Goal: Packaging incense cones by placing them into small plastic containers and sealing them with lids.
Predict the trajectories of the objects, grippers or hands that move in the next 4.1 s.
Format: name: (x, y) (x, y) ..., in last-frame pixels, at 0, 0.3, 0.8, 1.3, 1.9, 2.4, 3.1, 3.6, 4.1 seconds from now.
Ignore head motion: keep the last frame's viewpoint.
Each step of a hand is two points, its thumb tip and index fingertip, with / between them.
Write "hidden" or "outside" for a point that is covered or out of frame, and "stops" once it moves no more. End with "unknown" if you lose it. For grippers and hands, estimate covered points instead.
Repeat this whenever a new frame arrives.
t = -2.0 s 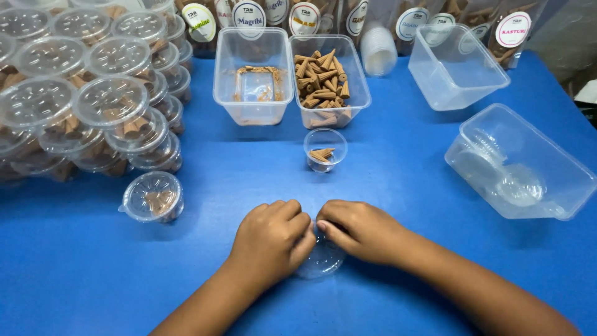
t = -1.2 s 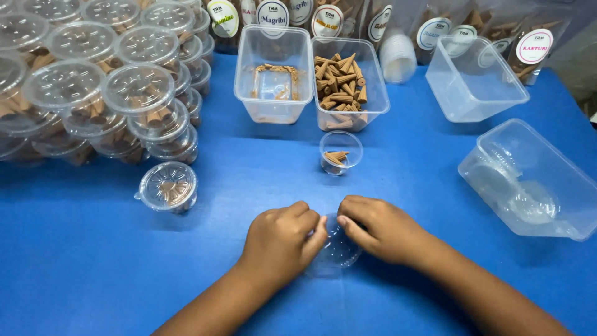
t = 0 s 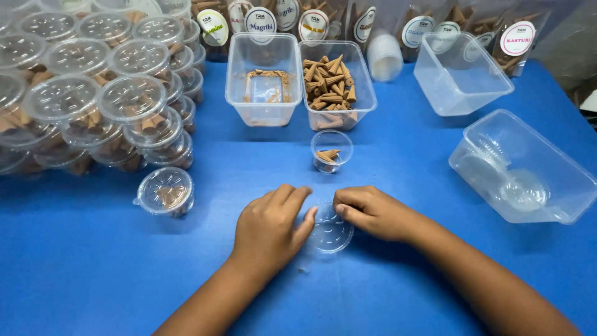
clear round plastic lid: (328, 230) (324, 226) (320, 229) (338, 157) (328, 143) (328, 145) (328, 144) (330, 146) (326, 152)
left hand: (311, 210)/(309, 192) (303, 203)/(298, 206) (312, 216)/(309, 208) (318, 159)/(321, 154) (305, 151)/(312, 147) (309, 152)/(313, 138) (315, 152)/(308, 138) (321, 173)/(302, 127) (321, 173)/(315, 149)
right hand: (342, 209)/(327, 206) (340, 208)/(328, 203) (333, 214)/(319, 209) (362, 158)/(358, 148) (350, 158)/(348, 148) (348, 158)/(348, 149) (331, 159)/(340, 145) (328, 159)/(322, 127) (319, 165)/(310, 128)

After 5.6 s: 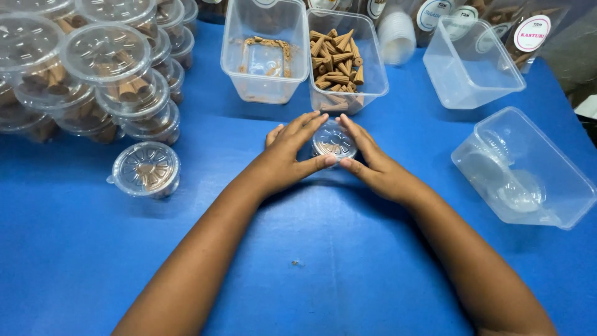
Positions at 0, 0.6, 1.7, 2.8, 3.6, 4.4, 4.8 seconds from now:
clear round plastic lid: (334, 140) (328, 159) (48, 173) (71, 153) (68, 166) stops
small clear cup with incense cones: (333, 147) (327, 165) (53, 182) (77, 161) (72, 172) stops
small clear plastic cup: hidden hidden hidden hidden hidden (400, 40) (416, 79)
left hand: (331, 162)/(327, 115) (329, 187)/(316, 139) (56, 205)/(6, 162) (63, 187)/(31, 145) (348, 173)/(338, 164) (350, 185)/(348, 183) (348, 179)/(348, 174)
right hand: (343, 165)/(342, 117) (347, 170)/(341, 139) (69, 219)/(44, 201) (152, 206)/(133, 184) (387, 95)/(377, 84) (416, 55)/(414, 46) (439, 71)/(435, 62)

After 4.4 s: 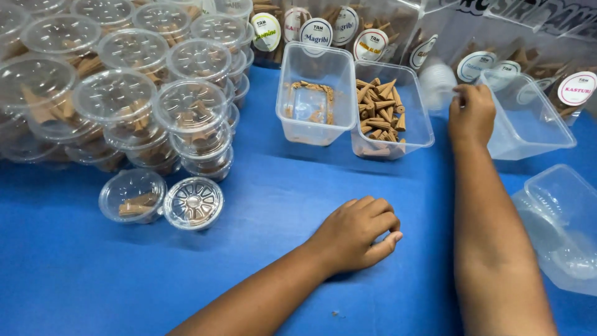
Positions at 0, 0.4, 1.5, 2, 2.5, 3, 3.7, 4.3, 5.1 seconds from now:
small clear plastic cup: (440, 86) (459, 126) (391, 213) (387, 209) (391, 210) (386, 197) (389, 202) (387, 207) (388, 207)
brown incense cone: hidden hidden hidden (422, 152) (394, 209) (404, 200) (387, 199) (374, 199) (374, 199)
brown incense cone: hidden hidden hidden hidden hidden hidden hidden (386, 130) (378, 208)
left hand: (396, 235)/(393, 232) (393, 228)/(393, 223) (386, 241)/(382, 194) (392, 238)/(375, 180) (386, 237)/(375, 175) (387, 226)/(372, 165) (389, 229)/(375, 183) (380, 234)/(375, 191) (380, 234)/(372, 189)
right hand: (458, 101)/(456, 93) (485, 120)/(480, 110) (390, 138)/(402, 140) (445, 148)/(434, 146) (415, 176)/(401, 172) (381, 149)/(376, 147) (382, 145)/(379, 146) (391, 139)/(390, 133) (408, 134)/(404, 133)

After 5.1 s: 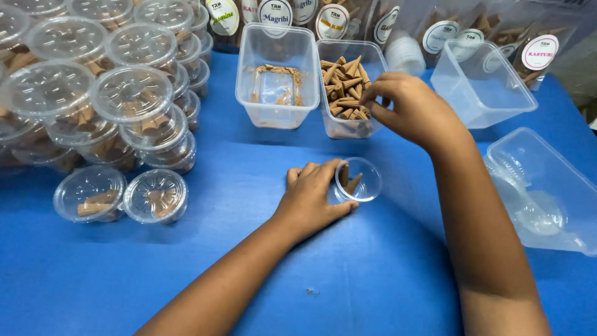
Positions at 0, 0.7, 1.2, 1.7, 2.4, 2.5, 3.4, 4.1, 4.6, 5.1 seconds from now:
brown incense cone: hidden hidden hidden (369, 141) (362, 187) stops
brown incense cone: hidden hidden hidden hidden hidden hidden (356, 86) (358, 167) (354, 178) (365, 193)
right hand: (372, 106)/(368, 105) (336, 106)/(340, 109) (341, 104)/(342, 107) (378, 146)/(374, 129) (385, 157)/(375, 149) (385, 133)/(377, 126) (361, 92)/(359, 82) (370, 170)/(361, 164) (372, 174)/(368, 173) (384, 180)/(381, 147)

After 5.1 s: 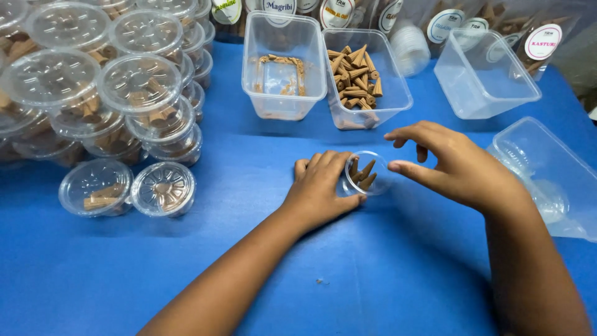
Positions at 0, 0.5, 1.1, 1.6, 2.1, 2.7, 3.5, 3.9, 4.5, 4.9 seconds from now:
clear round plastic lid: hidden hidden hidden hidden hidden (543, 161) (558, 186) (547, 147) (347, 269) (344, 268)
left hand: (364, 201)/(355, 157) (356, 207)/(357, 154) (368, 210)/(357, 164) (370, 209)/(359, 163) (368, 202)/(357, 156) (363, 205)/(368, 152) (368, 206)/(364, 154) (372, 195)/(370, 143) (333, 249)/(327, 247) (332, 256)/(333, 226)
right hand: (394, 172)/(390, 139) (368, 207)/(369, 165) (485, 152)/(480, 145) (532, 180)/(535, 169) (529, 165)/(535, 164) (547, 151)/(566, 149) (575, 181)/(589, 147) (559, 179)/(558, 163) (371, 262)/(358, 237) (360, 250)/(361, 245)

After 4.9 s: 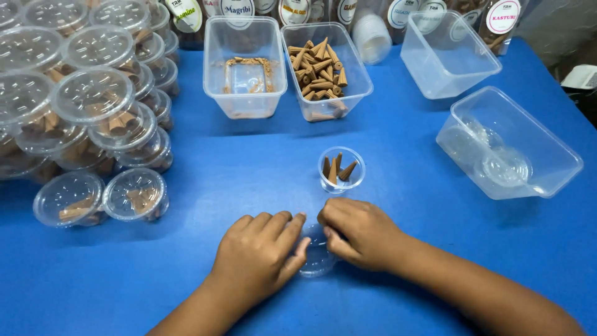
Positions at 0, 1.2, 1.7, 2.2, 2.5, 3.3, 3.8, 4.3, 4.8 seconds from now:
clear round plastic lid: (315, 252) (314, 265) (309, 261) (313, 259) (310, 258) (309, 263) (305, 253) (355, 171) (346, 166)
left hand: (303, 241)/(300, 212) (303, 254)/(305, 230) (287, 236)/(280, 245) (301, 247)/(299, 225) (289, 238)/(288, 234) (308, 251)/(303, 225) (299, 235)/(293, 233) (336, 173)/(343, 165) (327, 165)/(333, 161)
right hand: (330, 233)/(330, 228) (329, 243)/(330, 246) (320, 237)/(329, 246) (324, 240)/(331, 245) (327, 240)/(333, 248) (329, 248)/(334, 248) (328, 240)/(332, 242) (383, 163)/(378, 164) (369, 162)/(366, 156)

